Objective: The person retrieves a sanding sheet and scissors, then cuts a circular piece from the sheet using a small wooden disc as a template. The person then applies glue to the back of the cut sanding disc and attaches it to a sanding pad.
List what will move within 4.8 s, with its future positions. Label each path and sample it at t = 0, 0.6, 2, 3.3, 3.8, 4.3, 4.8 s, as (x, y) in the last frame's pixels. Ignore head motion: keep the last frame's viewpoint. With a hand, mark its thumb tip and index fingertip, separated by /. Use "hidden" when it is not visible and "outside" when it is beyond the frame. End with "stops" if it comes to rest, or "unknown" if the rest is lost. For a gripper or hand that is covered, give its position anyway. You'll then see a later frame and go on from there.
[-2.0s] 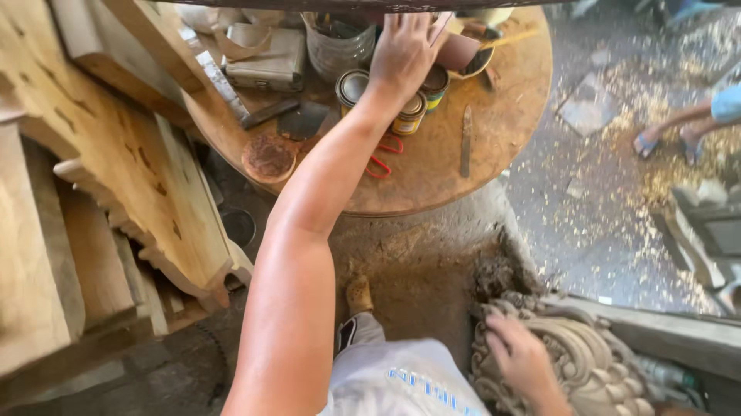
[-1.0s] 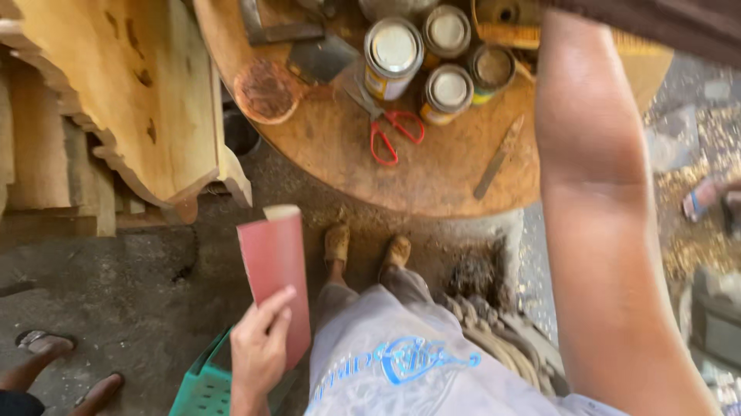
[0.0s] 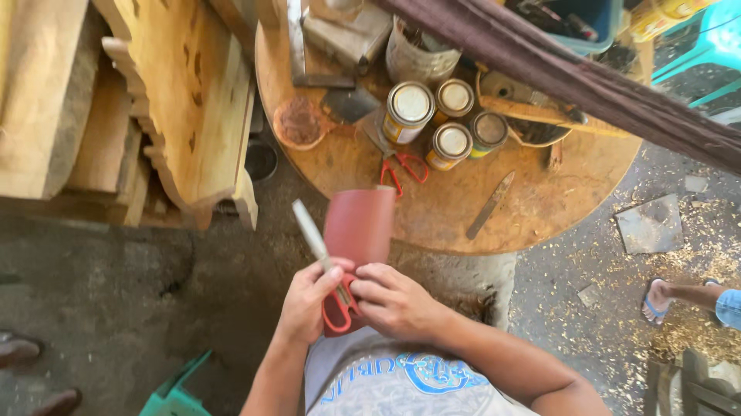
red sandpaper sheet with printed cream back: (359, 226) (234, 202) (289, 273) (62, 411) outside outside outside
red-handled scissors: (329, 277) (228, 248) (401, 228) (94, 345) outside outside outside
left hand: (331, 268)/(348, 264) (229, 243)/(246, 241) (293, 290)/(245, 262) outside outside outside outside
right hand: (365, 314)/(359, 301) (248, 299)/(245, 275) (399, 260)/(394, 215) (87, 380)/(77, 354) outside outside outside

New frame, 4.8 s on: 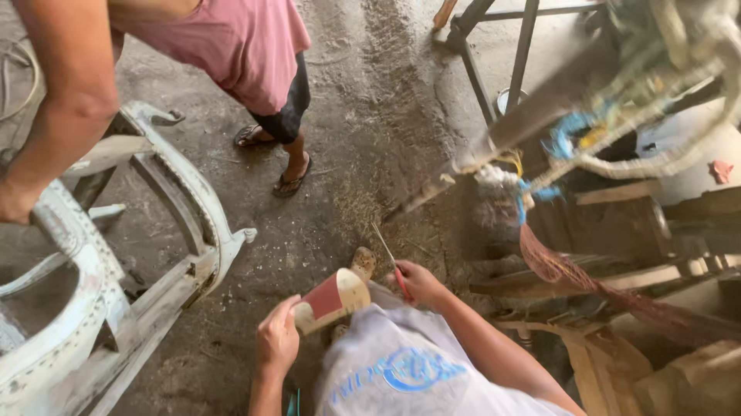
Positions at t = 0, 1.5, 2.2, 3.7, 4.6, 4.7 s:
red sandpaper sheet with printed cream back: (332, 300) outside outside outside outside outside
red-handled scissors: (394, 266) outside outside outside outside outside
left hand: (293, 302)/(298, 290) outside outside outside outside outside
right hand: (390, 273)/(388, 265) outside outside outside outside outside

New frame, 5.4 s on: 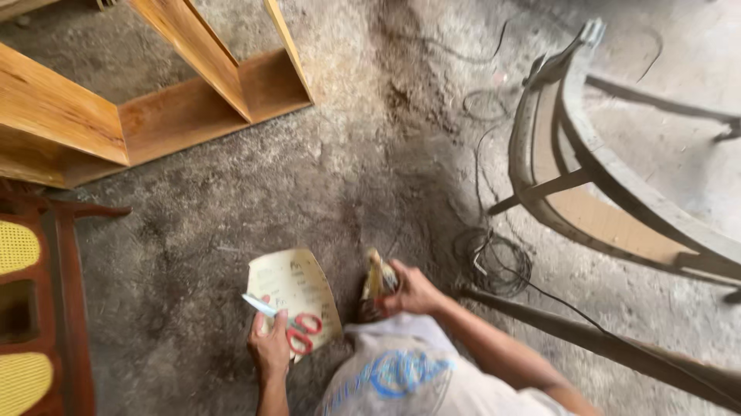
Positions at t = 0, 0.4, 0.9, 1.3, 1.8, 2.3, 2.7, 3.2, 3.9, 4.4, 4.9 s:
red sandpaper sheet with printed cream back: (294, 296) (291, 152) outside outside outside outside outside outside outside stops
red-handled scissors: (287, 322) (281, 170) outside outside outside outside outside outside outside stops
glue bottle with orange label: (376, 285) (382, 127) (426, 38) outside outside outside outside outside outside stops
left hand: (283, 311)/(267, 297) (279, 160)/(271, 152) outside outside outside outside outside outside outside outside outside
right hand: (381, 305)/(381, 273) (372, 143)/(382, 132) (406, 36)/(426, 42) outside outside outside outside outside outside outside outside

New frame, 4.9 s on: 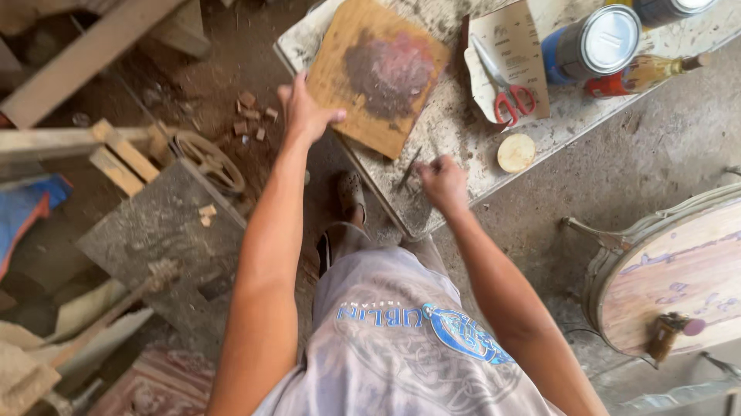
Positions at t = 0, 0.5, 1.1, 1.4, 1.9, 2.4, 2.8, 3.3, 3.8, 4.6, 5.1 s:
stained square wooden board: (376, 74) (374, 129) (411, 139) (403, 122) (388, 127) stops
dark-handled knife: (412, 169) (433, 175) (467, 186) (446, 249) (476, 253) (458, 275) (468, 289) (498, 307) (570, 317) (716, 288) (668, 252)
thin dark metal file: (435, 150) (536, 102) stops
left hand: (345, 117)/(302, 73) (360, 191)/(360, 188) (406, 199)/(413, 189) (386, 181)/(400, 176) (396, 203)/(393, 213) (434, 234)/(434, 233) (432, 243)/(431, 237) (437, 249)/(435, 235) (492, 259)/(486, 245) (597, 218)/(606, 209) (571, 211)/(563, 213)
right hand: (419, 166)/(434, 172) (525, 114)/(536, 118) (466, 199)/(471, 174) (446, 248)/(446, 230) (478, 244)/(465, 232) (448, 271)/(458, 247) (447, 282)/(458, 258) (450, 290)/(463, 267) (504, 296)/(521, 274) (642, 267)/(620, 260) (609, 243)/(603, 246)

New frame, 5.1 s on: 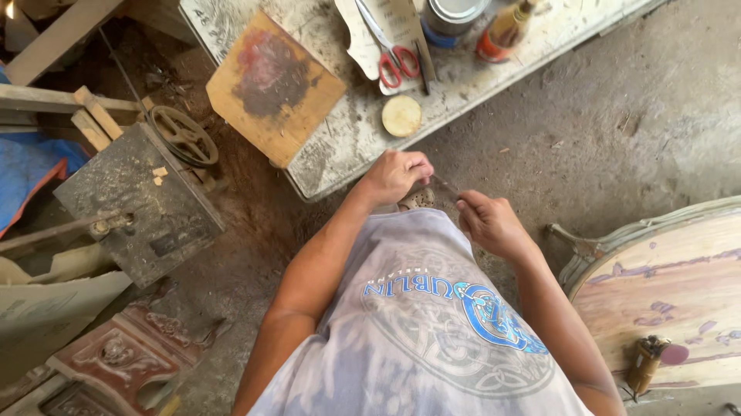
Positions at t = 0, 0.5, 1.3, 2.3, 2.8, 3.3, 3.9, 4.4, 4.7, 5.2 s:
red sandpaper sheet with printed cream back: (382, 37) (382, 37) (379, 29) (305, 60) (350, 73) (371, 65) (261, 112) (392, 53) (617, 67) outside
red-handled scissors: (387, 49) (387, 49) (382, 40) (412, 66) (412, 66) (412, 66) (416, 75) (510, 166) (690, 188) outside
dark-handled knife: (449, 192) (322, 117) (321, 114) (321, 114) (321, 114) (321, 114) (321, 114) (321, 114) (321, 114) hidden
small round wooden sanding disc: (402, 116) (402, 116) (402, 116) (398, 121) (418, 145) (378, 129) (306, 142) (404, 102) (574, 119) outside
left hand: (426, 173)/(425, 177) (270, 116)/(268, 128) (375, 78)/(378, 81) (310, 126)/(318, 118) (339, 137)/(348, 123) (368, 146)/(368, 118) (300, 154)/(299, 142) (401, 108)/(402, 92) (596, 131)/(599, 102) outside
right hand: (458, 206)/(459, 212) (342, 129)/(345, 127) (393, 82)/(400, 57) (403, 132)/(405, 105) (422, 143)/(415, 136) (386, 136)/(389, 109) (439, 91)/(435, 71) (501, 192)/(488, 160) (605, 205)/(636, 162) outside

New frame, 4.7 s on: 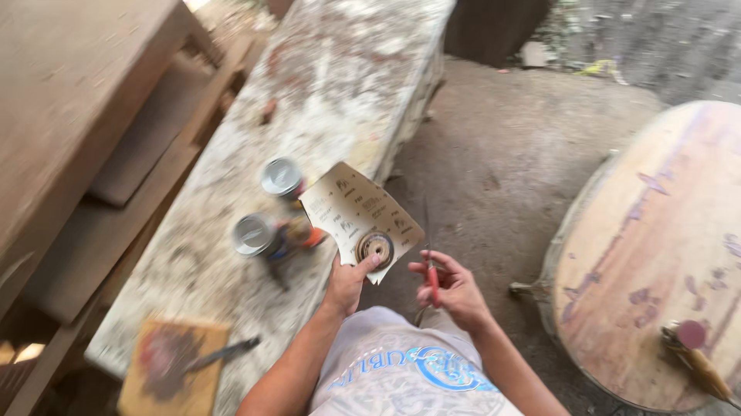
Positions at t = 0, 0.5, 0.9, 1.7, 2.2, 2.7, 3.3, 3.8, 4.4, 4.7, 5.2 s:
red sandpaper sheet with printed cream back: (359, 217) (533, 151) (551, 64) outside outside outside outside outside outside outside outside
red-handled scissors: (431, 263) (577, 158) (587, 44) outside outside outside outside outside outside outside outside
small round wooden sanding disc: (374, 250) (524, 194) (543, 110) (565, 14) outside outside outside outside outside outside outside
left hand: (376, 257)/(370, 237) (514, 203)/(503, 200) (524, 124)/(523, 123) (548, 19)/(550, 20) outside outside outside outside outside outside outside
right hand: (419, 297)/(421, 253) (550, 192)/(562, 162) (561, 100)/(577, 74) outside outside outside outside outside outside outside outside

